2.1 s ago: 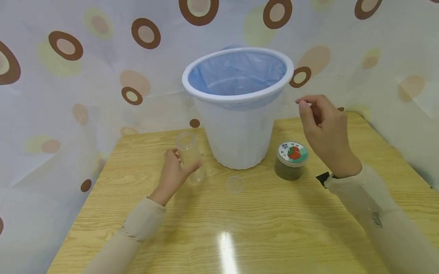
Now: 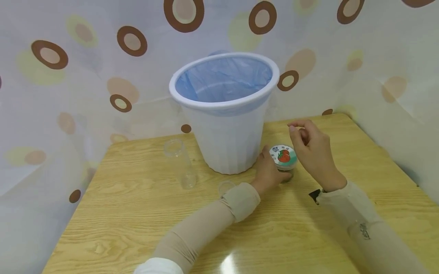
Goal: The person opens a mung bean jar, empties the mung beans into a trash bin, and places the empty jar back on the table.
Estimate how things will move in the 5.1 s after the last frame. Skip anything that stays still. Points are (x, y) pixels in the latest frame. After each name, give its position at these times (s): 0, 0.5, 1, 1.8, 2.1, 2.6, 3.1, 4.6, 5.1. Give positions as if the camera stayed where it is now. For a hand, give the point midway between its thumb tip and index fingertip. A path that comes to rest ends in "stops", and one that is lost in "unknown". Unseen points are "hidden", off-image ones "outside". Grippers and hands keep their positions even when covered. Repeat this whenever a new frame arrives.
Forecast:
clear plastic jar of mung beans: (281, 167) (281, 168) (280, 170) (259, 163) (256, 164) (254, 167) (252, 169) (242, 175) (240, 170)
round jar lid with red fruit label: (283, 156) (283, 157) (282, 160) (262, 155) (260, 154) (257, 158) (254, 161) (246, 167) (242, 160)
left hand: (281, 157) (281, 159) (281, 162) (263, 160) (260, 161) (260, 164) (256, 167) (248, 172) (245, 165)
right hand: (292, 128) (293, 129) (291, 130) (267, 147) (263, 150) (257, 154) (254, 158) (248, 163) (246, 159)

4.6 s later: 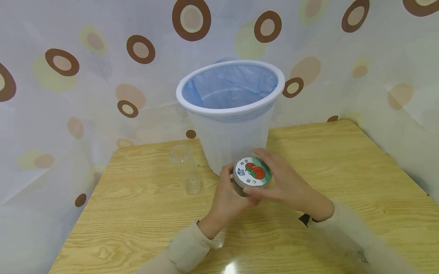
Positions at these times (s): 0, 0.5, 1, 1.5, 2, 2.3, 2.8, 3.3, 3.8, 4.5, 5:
clear plastic jar of mung beans: (248, 180) (245, 176) (243, 177) (243, 181) (239, 174) (241, 175) (242, 179) (241, 176) (240, 175) (239, 183) (239, 193)
round jar lid with red fruit label: (252, 172) (248, 166) (247, 168) (248, 172) (243, 165) (244, 166) (247, 171) (245, 167) (245, 167) (246, 175) (249, 177)
left hand: (254, 178) (250, 170) (248, 174) (248, 177) (245, 171) (245, 172) (247, 177) (247, 173) (247, 173) (248, 179) (247, 184)
right hand: (254, 168) (252, 165) (249, 167) (250, 171) (247, 163) (245, 163) (247, 168) (249, 163) (246, 164) (245, 172) (248, 175)

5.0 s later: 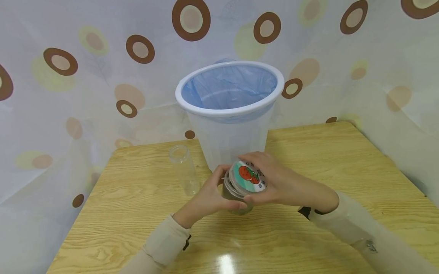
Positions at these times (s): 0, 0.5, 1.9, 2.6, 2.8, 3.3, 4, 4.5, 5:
clear plastic jar of mung beans: (238, 193) (236, 188) (223, 189) (222, 191) (221, 192) (223, 194) (222, 195) (220, 194) (219, 193)
round jar lid with red fruit label: (248, 177) (261, 167) (276, 162) (273, 167) (272, 168) (273, 172) (272, 175) stops
left hand: (246, 184) (241, 179) (228, 183) (226, 184) (226, 184) (227, 186) (226, 188) (224, 187) (223, 186)
right hand: (247, 175) (257, 164) (277, 158) (274, 162) (273, 164) (274, 167) (275, 173) (276, 174) (278, 165)

